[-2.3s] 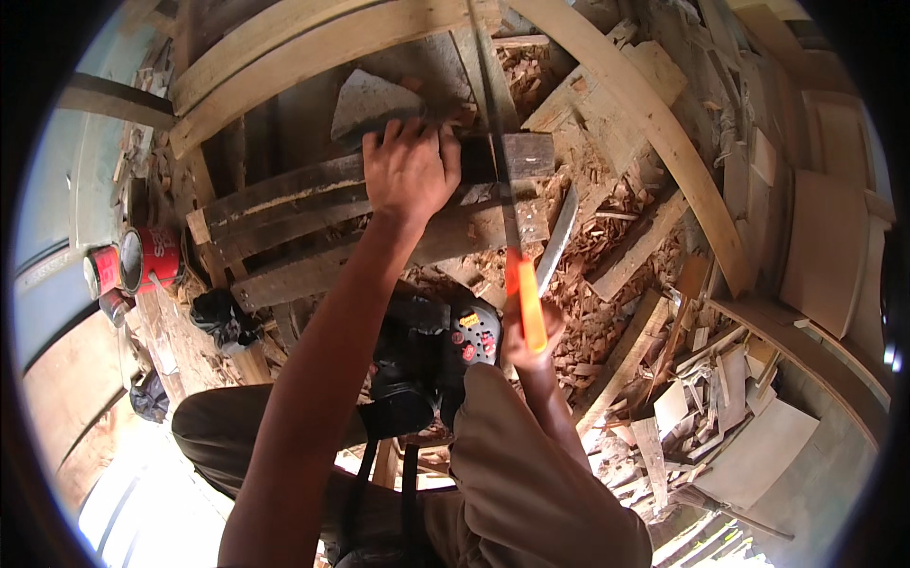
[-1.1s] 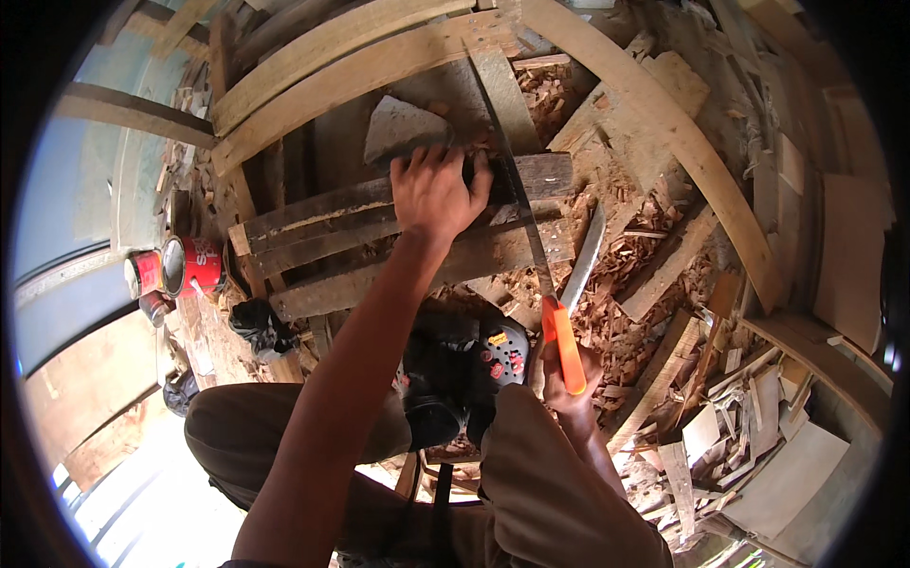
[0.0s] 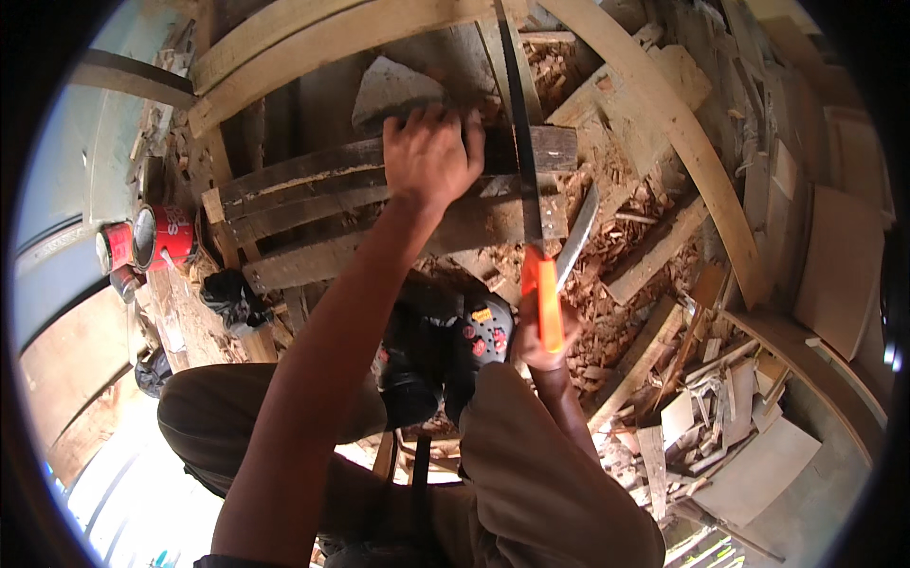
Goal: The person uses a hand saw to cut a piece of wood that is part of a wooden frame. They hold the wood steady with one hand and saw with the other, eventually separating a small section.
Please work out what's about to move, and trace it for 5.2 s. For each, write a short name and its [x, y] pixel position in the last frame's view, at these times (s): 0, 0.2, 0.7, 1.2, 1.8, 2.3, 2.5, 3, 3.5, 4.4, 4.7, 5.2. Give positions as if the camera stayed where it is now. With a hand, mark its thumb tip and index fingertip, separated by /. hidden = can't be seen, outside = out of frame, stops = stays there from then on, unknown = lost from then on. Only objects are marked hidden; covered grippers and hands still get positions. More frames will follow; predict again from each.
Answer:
hand saw with orange handle: [530, 206] [541, 281] [548, 288] [546, 270] [518, 185] [535, 225] [544, 274] [548, 234] [526, 197] [524, 174] [534, 268] [564, 278]
left hand: [473, 120]/[455, 127] [473, 123]/[459, 128] [473, 129]/[460, 131] [480, 130]/[466, 135] [452, 128]/[442, 137] [458, 124]/[446, 133] [478, 123]/[464, 131] [468, 119]/[459, 127] [463, 121]/[454, 131] [461, 114]/[454, 127] [462, 112]/[453, 128] [479, 108]/[468, 123]
right hand: [531, 342]/[529, 345] [536, 358]/[534, 360] [539, 359]/[538, 342] [537, 347]/[535, 341] [531, 304]/[529, 291] [527, 331]/[526, 318] [537, 349]/[534, 332] [539, 304]/[535, 305] [533, 319]/[534, 319] [525, 285]/[532, 283] [543, 356]/[543, 336] [550, 312]/[560, 279]

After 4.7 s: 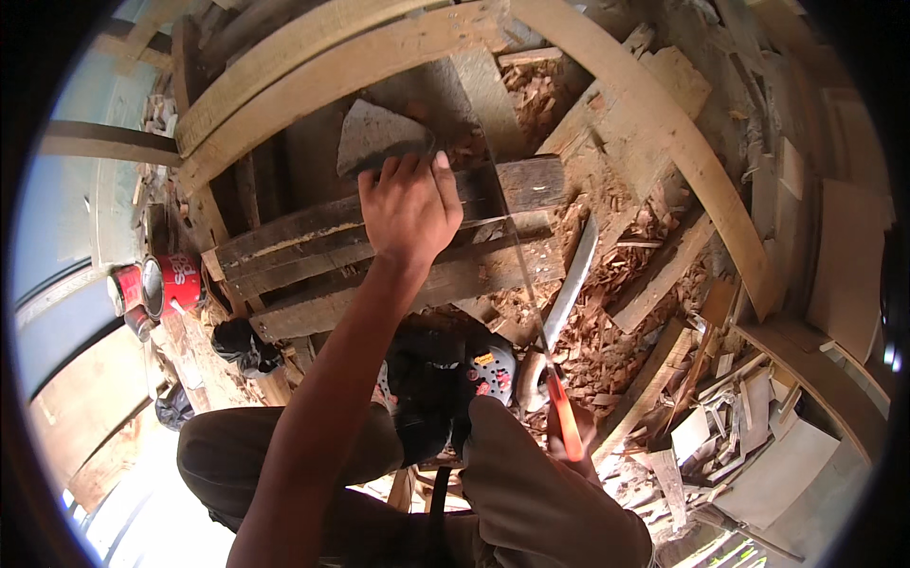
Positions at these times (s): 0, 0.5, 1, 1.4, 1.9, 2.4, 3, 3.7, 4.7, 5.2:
hand saw with orange handle: [533, 301] [561, 314] [550, 284] [553, 317] [545, 270] [515, 226] [547, 299] [510, 216] [516, 189] [518, 217]
left hand: [438, 158]/[432, 174] [454, 152]/[447, 167] [442, 158]/[437, 172] [445, 152]/[440, 169] [439, 151]/[436, 166] [422, 155]/[421, 167] [436, 153]/[431, 170] [420, 161]/[418, 170] [431, 144]/[424, 165] [445, 156]/[433, 174]
right hand: [547, 389]/[547, 369] [549, 351]/[557, 315] [549, 356]/[548, 365] [566, 386]/[569, 364] [547, 364]/[546, 362] [538, 345]/[538, 347] [537, 360]/[536, 347] [536, 344]/[533, 308] [523, 297]/[525, 299] [504, 321]/[517, 326]

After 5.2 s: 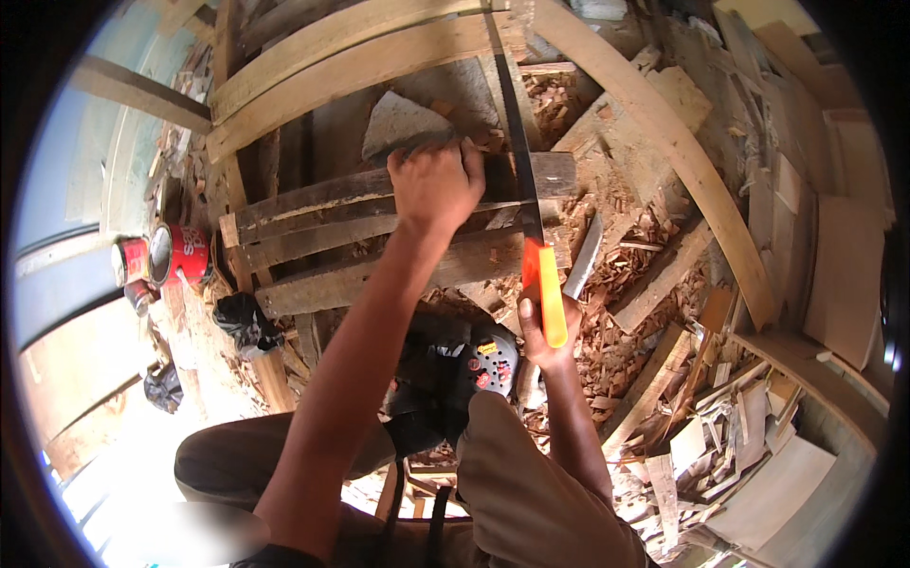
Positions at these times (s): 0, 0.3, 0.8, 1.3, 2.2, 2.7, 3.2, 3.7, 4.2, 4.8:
hand saw with orange handle: [529, 204] [523, 209] [522, 238] [531, 244] [533, 245] [549, 299] [539, 217] [533, 236] [532, 205] [537, 215]
dark weathered wooden plank: [402, 183] [404, 193] [398, 201] [394, 196] [388, 200] [406, 193] [407, 189] [399, 192] stops
left hand: [467, 143]/[453, 161] [477, 150]/[447, 175] [470, 164]/[454, 170] [479, 166]/[464, 172] [478, 165]/[457, 175] [487, 162]/[462, 176] [477, 154]/[456, 170] [467, 160]/[448, 175] [479, 153]/[458, 171] [477, 162]/[458, 176]
right hand: [511, 302]/[522, 309] [499, 313]/[517, 324] [516, 343]/[517, 350] [528, 355]/[528, 345] [527, 350]/[538, 320] [546, 386]/[553, 365] [530, 316]/[536, 329] [532, 341]/[534, 336] [520, 297]/[529, 321] [537, 323]/[533, 333]

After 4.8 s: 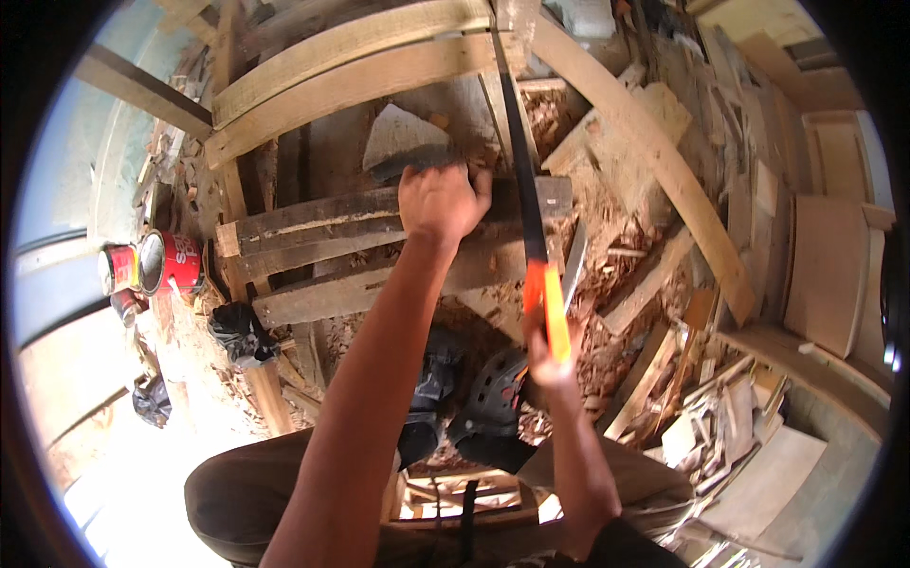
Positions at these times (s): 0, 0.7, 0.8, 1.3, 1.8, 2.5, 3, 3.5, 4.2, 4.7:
hand saw with orange handle: [532, 224] [540, 314] [533, 249] [529, 223] [528, 223] [545, 314] [564, 317] [537, 318] [541, 229] [536, 210]
right hand: [534, 326]/[530, 335] [542, 406]/[543, 390] [538, 367]/[540, 343] [530, 328]/[532, 336] [530, 338]/[530, 335] [554, 412]/[562, 379] [559, 425]/[557, 413] [531, 438]/[538, 431] [537, 339]/[540, 335] [542, 308]/[538, 310]

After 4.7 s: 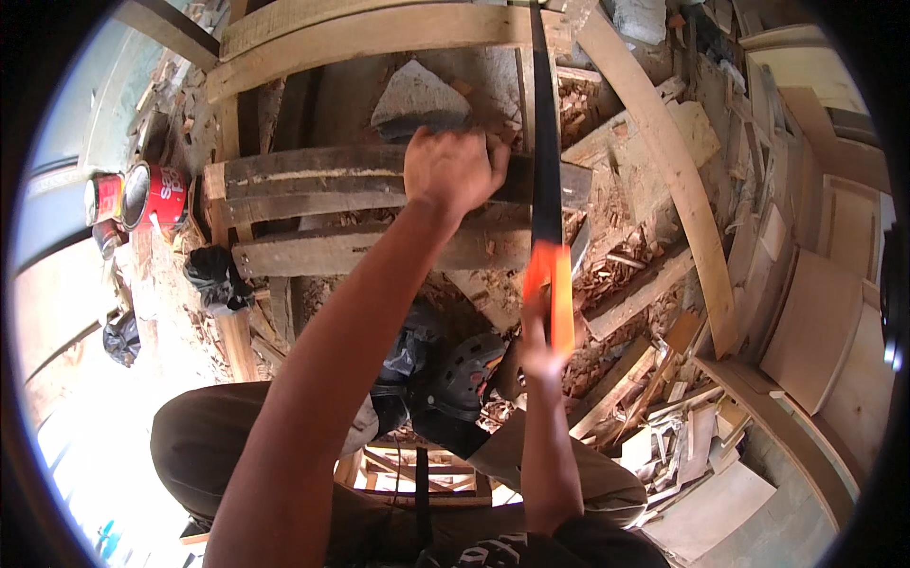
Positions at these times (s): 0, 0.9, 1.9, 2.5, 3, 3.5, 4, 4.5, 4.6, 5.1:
hand saw with orange handle: [546, 202] [550, 206] [548, 254] [533, 314] [545, 314] [539, 283] [531, 245] [538, 216] [534, 217] [532, 258]
right hand: [532, 303]/[527, 304] [526, 331]/[527, 311] [529, 377]/[532, 369] [523, 401]/[523, 391] [530, 406]/[539, 382] [526, 374]/[530, 360] [521, 367]/[520, 371] [521, 343]/[522, 341] [513, 330]/[513, 331] [526, 369]/[530, 356]

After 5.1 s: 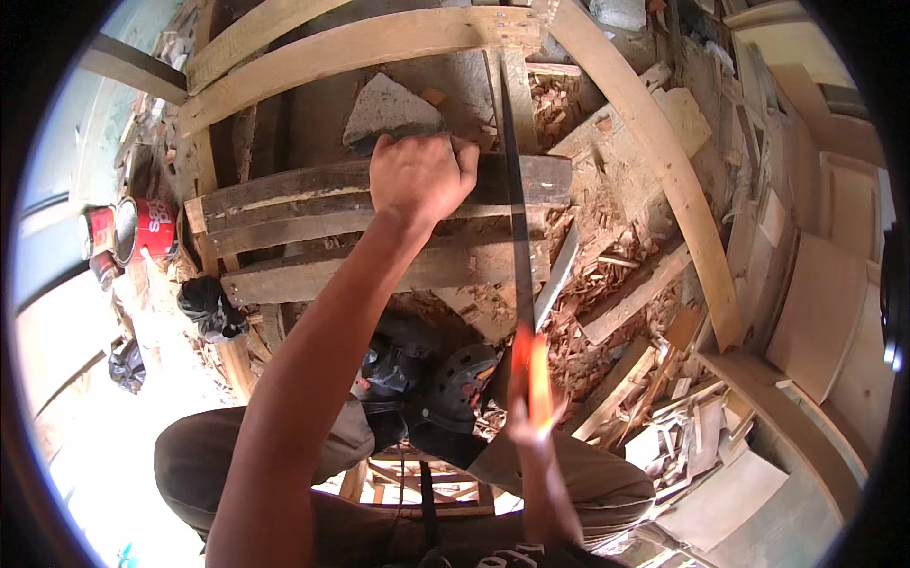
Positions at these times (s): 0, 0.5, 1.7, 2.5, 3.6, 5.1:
hand saw with orange handle: [522, 267] [528, 302] [533, 211] [542, 273] [519, 247] [587, 335]
machete with steel blade: [555, 284] [555, 284] [555, 284] [555, 284] [555, 284] [532, 318]
right hand: [519, 381]/[523, 367] [523, 407]/[526, 389] [514, 324]/[513, 326] [533, 389]/[540, 374] [505, 353]/[507, 353] [509, 346]/[510, 335]

